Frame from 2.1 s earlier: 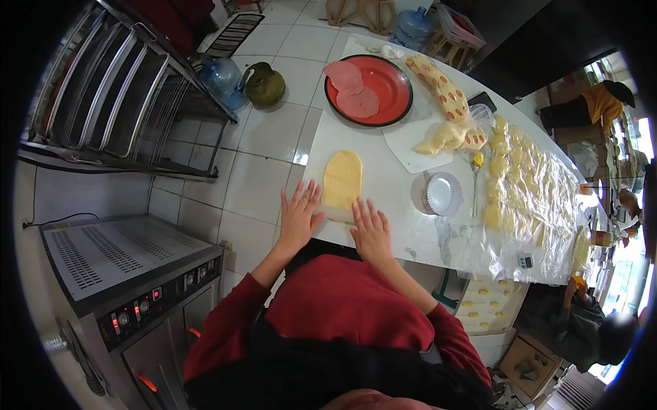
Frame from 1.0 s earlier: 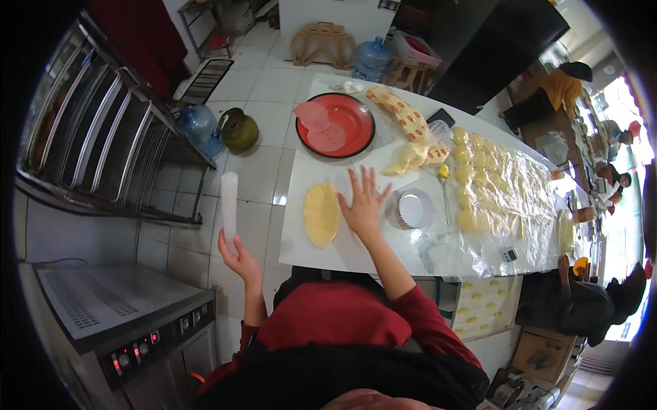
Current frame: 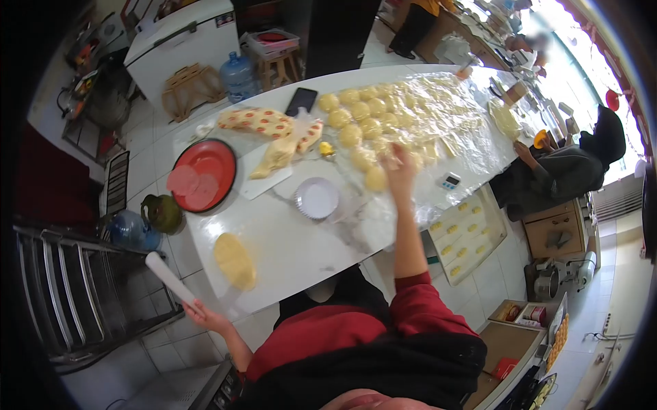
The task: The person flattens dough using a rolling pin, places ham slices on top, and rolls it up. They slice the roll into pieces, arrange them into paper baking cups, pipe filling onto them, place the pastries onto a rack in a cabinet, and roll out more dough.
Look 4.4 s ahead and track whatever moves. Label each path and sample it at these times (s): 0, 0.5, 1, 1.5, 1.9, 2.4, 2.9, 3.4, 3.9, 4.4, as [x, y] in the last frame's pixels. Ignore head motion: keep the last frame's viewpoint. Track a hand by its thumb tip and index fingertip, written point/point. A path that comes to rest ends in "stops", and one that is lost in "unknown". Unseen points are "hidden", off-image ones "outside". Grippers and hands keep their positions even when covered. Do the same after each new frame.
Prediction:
white rolling pin: [172, 281] [242, 231] [260, 219] [214, 264] [172, 328] [156, 298] [158, 304] [178, 279] [275, 251] [256, 212]
yellow dough piece: hidden [447, 150] [445, 151] [459, 174] [473, 198] [269, 255] [269, 252] [276, 251] [280, 244] [280, 244]
stack of white paper baking cups: [317, 198] [317, 198] [317, 198] [317, 198] [317, 198] [317, 198] [317, 186] [325, 181] stops
left hand: [192, 301]/[183, 298] [275, 251]/[259, 251] [297, 238]/[279, 238] [258, 278]/[244, 276] [200, 330]/[194, 331] [178, 310]/[174, 306] [181, 317]/[176, 312] [194, 298]/[187, 295] [264, 262]/[250, 241] [234, 210]/[230, 208]
right hand: [383, 155]/[393, 145] [473, 182]/[473, 184] [463, 156]/[457, 152] [482, 165]/[479, 160] [478, 202]/[477, 190] [281, 269]/[261, 248] [289, 223]/[281, 200] [281, 269]/[256, 248] [296, 246]/[288, 224] [263, 192]/[273, 192]

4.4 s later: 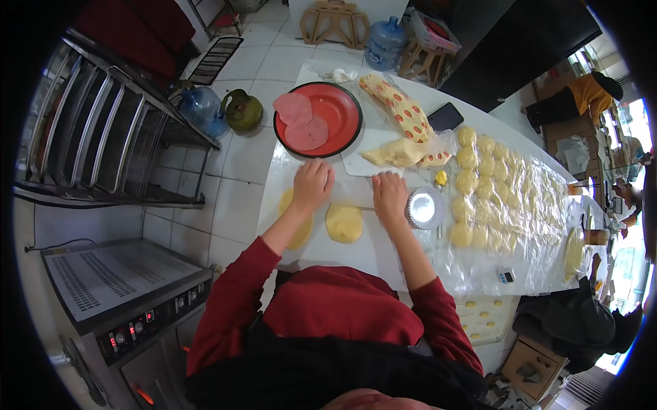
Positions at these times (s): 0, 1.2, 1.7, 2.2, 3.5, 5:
white rolling pin: [351, 193] [343, 275] [259, 245] [251, 224] [348, 193] [392, 223]
yellow dough piece: [344, 221] [344, 221] [340, 243] [349, 213] [340, 229] [344, 242]
left hand: [332, 175]/[329, 170] [319, 272]/[327, 262] [245, 267]/[234, 257] [243, 248]/[232, 237] [337, 182]/[329, 187] [349, 226]/[349, 201]
right hand: [370, 181]/[378, 185] [367, 245]/[372, 222] [345, 242]/[342, 235] [352, 241]/[341, 226] [363, 181]/[370, 192] [354, 238]/[369, 216]

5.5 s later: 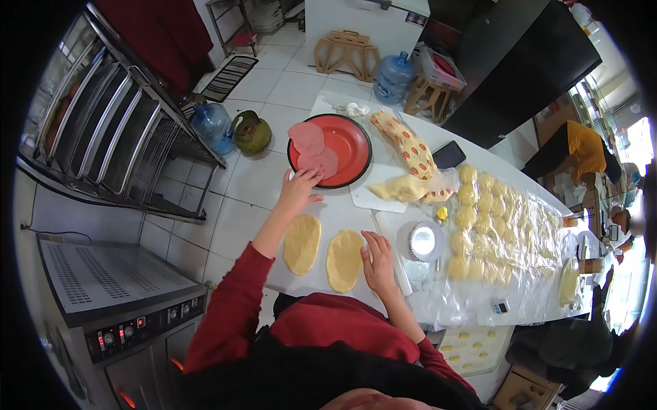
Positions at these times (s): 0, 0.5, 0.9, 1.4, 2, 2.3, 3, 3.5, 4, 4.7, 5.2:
yellow dough piece: [345, 260] [345, 260] [345, 260] [345, 260] [345, 260] [345, 260] [345, 260] [345, 260] [343, 272] [325, 303] [325, 303]
round ham slice: [318, 163] [319, 163] [321, 163] [343, 189] [351, 238] stops
round ham slice: [306, 138] [306, 138] [306, 138] [306, 138] [306, 138] [308, 141] [309, 222] stops
left hand: [320, 196]/[320, 173] [312, 180]/[312, 176] [313, 180]/[313, 176] [333, 199]/[334, 194] [324, 207]/[326, 201] [297, 131]/[290, 124] [295, 223]/[290, 219] [297, 229]/[294, 217] [321, 304]/[339, 294] [288, 258]/[292, 243] [299, 229]/[304, 217]
right hand: [364, 248]/[365, 233] [363, 250]/[361, 242] [361, 256]/[361, 246] [368, 247]/[366, 240] [360, 252]/[368, 241] [366, 251]/[379, 240] [357, 253]/[361, 245] [363, 262]/[365, 254] [354, 308]/[347, 295] [316, 243]/[315, 235] [313, 230]/[314, 221]

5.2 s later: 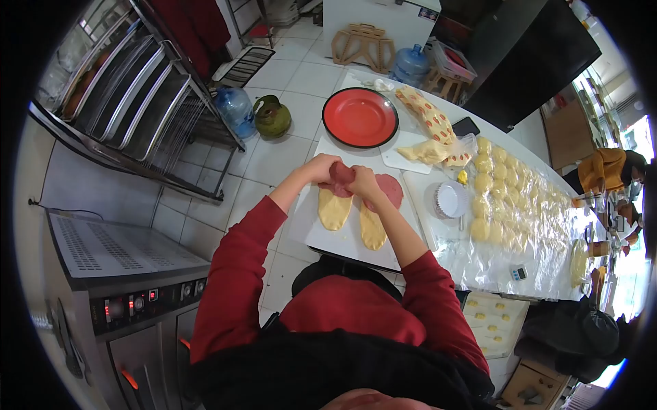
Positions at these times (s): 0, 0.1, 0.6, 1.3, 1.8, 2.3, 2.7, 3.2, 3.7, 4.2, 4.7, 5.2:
yellow dough piece: [335, 206] [335, 205] [335, 205] [334, 207] [332, 211] [331, 215] [333, 226] [332, 186] stops
yellow dough piece: [373, 224] [373, 224] [373, 224] [373, 224] [373, 224] [373, 224] [373, 224] [373, 224] [380, 209] [381, 210] [381, 215] [381, 220]
round ham slice: [386, 192] [386, 192] [386, 192] [386, 192] [386, 192] [386, 192] [386, 192] [386, 192] [379, 195] [381, 202] [379, 215] [378, 220]
round ham slice: [341, 176] [340, 177] [336, 198] [333, 205] hidden hidden hidden hidden hidden hidden hidden hidden
left hand: [335, 183]/[339, 172] [329, 188]/[333, 179] [324, 193]/[331, 180] [318, 204]/[322, 197] [316, 211]/[321, 205] [322, 217]/[328, 209] [320, 233]/[323, 225] [328, 194]/[332, 178] [373, 193]/[379, 178] [368, 201]/[374, 195] [369, 202]/[377, 192] [361, 219]/[368, 212]
right hand: [347, 186]/[347, 178] [346, 185]/[348, 177] [351, 195]/[350, 187] [350, 212]/[347, 203] [348, 218]/[346, 212] [342, 221]/[341, 213] [340, 239]/[341, 230] [340, 192]/[339, 181] [385, 196]/[389, 185] [392, 204]/[390, 197] [390, 205]/[390, 198] [394, 225]/[391, 219]

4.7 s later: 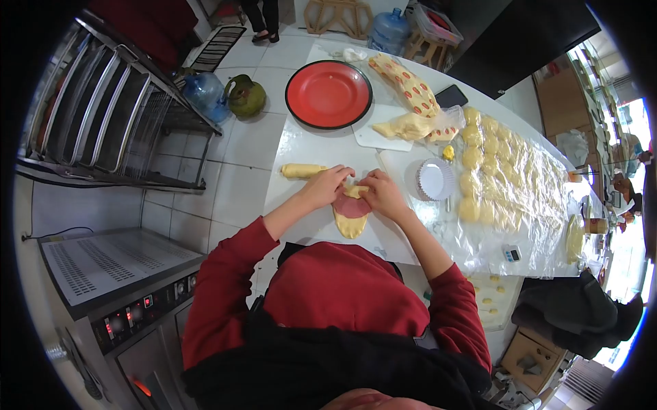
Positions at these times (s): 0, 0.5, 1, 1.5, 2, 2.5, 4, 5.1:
yellow dough piece: [351, 210] [354, 215] [351, 219] [351, 224] [354, 231] [357, 206] stops
white plastic dough scraper: [381, 132] [381, 132] [381, 132] [381, 132] [381, 132] [381, 132] [388, 135] [388, 154]
red plate with black rim: [328, 94] [328, 94] [328, 94] [328, 94] [328, 94] [328, 94] [328, 94] [312, 85]
left hand: [342, 190]/[350, 178] [334, 209]/[341, 201] [337, 210]/[344, 201] [341, 222]/[344, 212] [340, 237]/[346, 226] [346, 213]/[353, 199] [362, 131]/[353, 131] [290, 95]/[269, 93]
right hand: [365, 191]/[365, 184] [371, 214]/[367, 208] [368, 216]/[366, 208] [366, 224]/[363, 215] [364, 232]/[365, 219] [364, 215]/[362, 203] [404, 135]/[408, 128] [411, 175]/[406, 158]

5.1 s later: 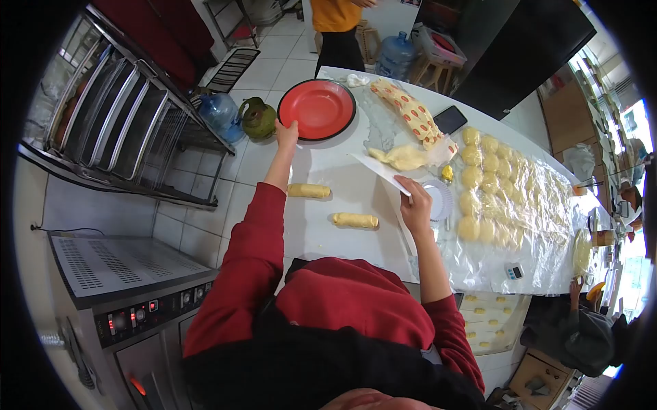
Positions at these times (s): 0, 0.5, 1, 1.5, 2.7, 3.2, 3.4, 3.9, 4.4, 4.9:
yellow dough piece: [308, 191] [308, 191] [308, 191] [308, 191] [308, 191] [308, 191] [308, 191] [310, 191] [327, 169] [318, 175]
yellow dough piece: [355, 220] [343, 219] [339, 222] [338, 224] [355, 219] stops
white plastic dough scraper: [385, 174] [380, 229] [353, 227] [341, 210] [380, 219] [368, 225] [375, 217] [419, 200] [349, 164] [319, 157]
red plate with black rim: [317, 110] [335, 108] stops
left hand: [296, 119]/[277, 116] [345, 225]/[351, 207] [341, 226]/[342, 212] [337, 229]/[340, 215] [355, 229]/[357, 210] [359, 228]/[362, 215] [357, 227]/[361, 212] [303, 202]/[308, 183] [330, 177]/[324, 160] [322, 182]/[318, 169]
right hand: [406, 193]/[400, 177] [387, 220]/[404, 206] [358, 220]/[369, 204] [345, 207]/[357, 187] [384, 209]/[403, 188] [372, 217]/[384, 196] [381, 205]/[394, 184] [433, 195]/[448, 181] [353, 152]/[363, 129] [325, 155]/[329, 133]

